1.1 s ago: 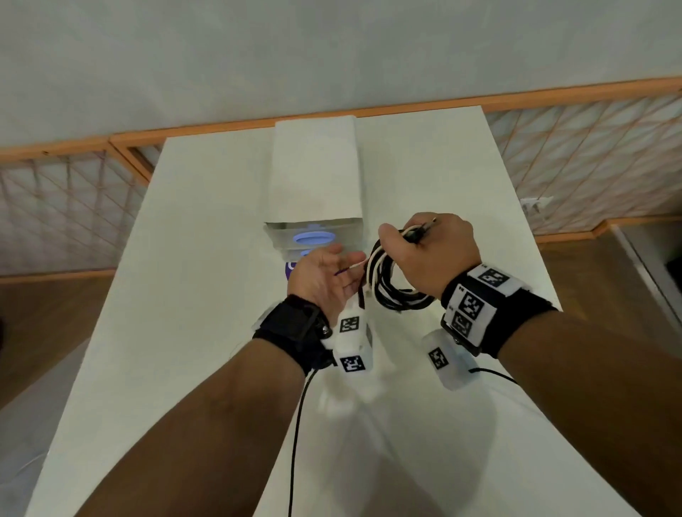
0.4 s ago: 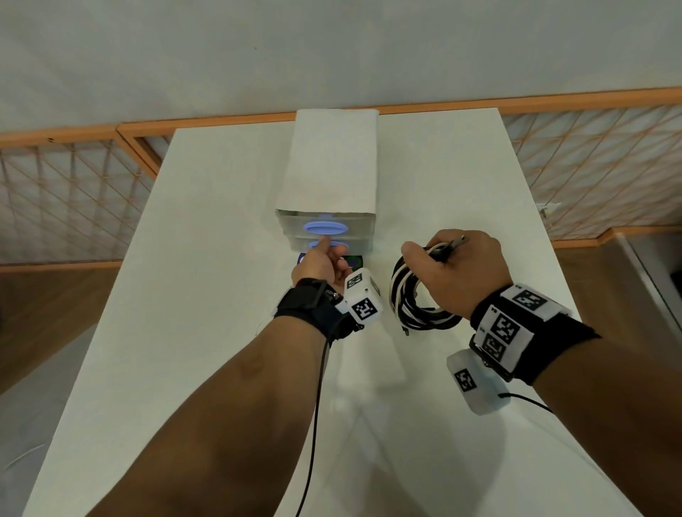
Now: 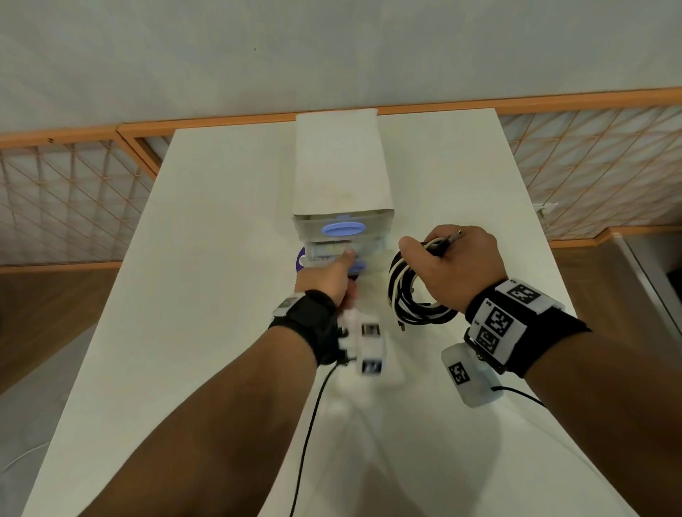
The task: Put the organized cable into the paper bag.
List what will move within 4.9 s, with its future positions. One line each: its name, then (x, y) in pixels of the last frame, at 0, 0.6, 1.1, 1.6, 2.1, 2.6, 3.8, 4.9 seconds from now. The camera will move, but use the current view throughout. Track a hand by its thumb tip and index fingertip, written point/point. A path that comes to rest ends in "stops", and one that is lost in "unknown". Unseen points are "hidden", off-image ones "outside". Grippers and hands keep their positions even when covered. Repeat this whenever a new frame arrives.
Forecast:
coiled black and white cables: (413, 288) (413, 292) (371, 271) (348, 272) (339, 258) (338, 258) (347, 254) (344, 247)
clear plastic drawer with blue handle: (343, 257) (351, 279) (340, 273) stops
left hand: (355, 248)/(356, 278) (362, 277)/(345, 238) (364, 253)/(376, 251) (326, 246)/(346, 246) (354, 272)/(337, 247) (358, 279)/(338, 274) (333, 267)/(325, 253) (330, 252)/(325, 253)
right hand: (406, 235)/(429, 263) (401, 238)/(431, 266) (363, 203)/(379, 240) (350, 216)/(355, 251) (349, 226)/(357, 249) (361, 248)/(367, 257) (363, 256)/(363, 264) (342, 279)/(350, 282)

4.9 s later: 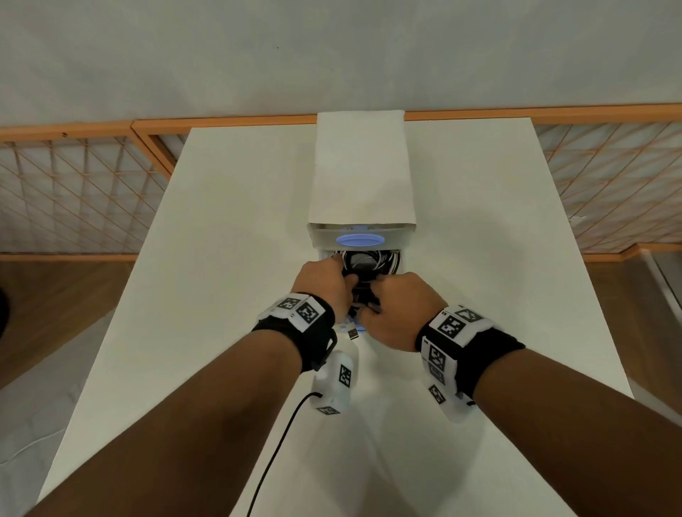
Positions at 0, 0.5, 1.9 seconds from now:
left hand: (351, 274)/(345, 273) (361, 296)/(368, 284) (332, 325)/(343, 284)
right hand: (364, 306)/(371, 309) (374, 298)/(377, 296) (390, 327)/(386, 284)

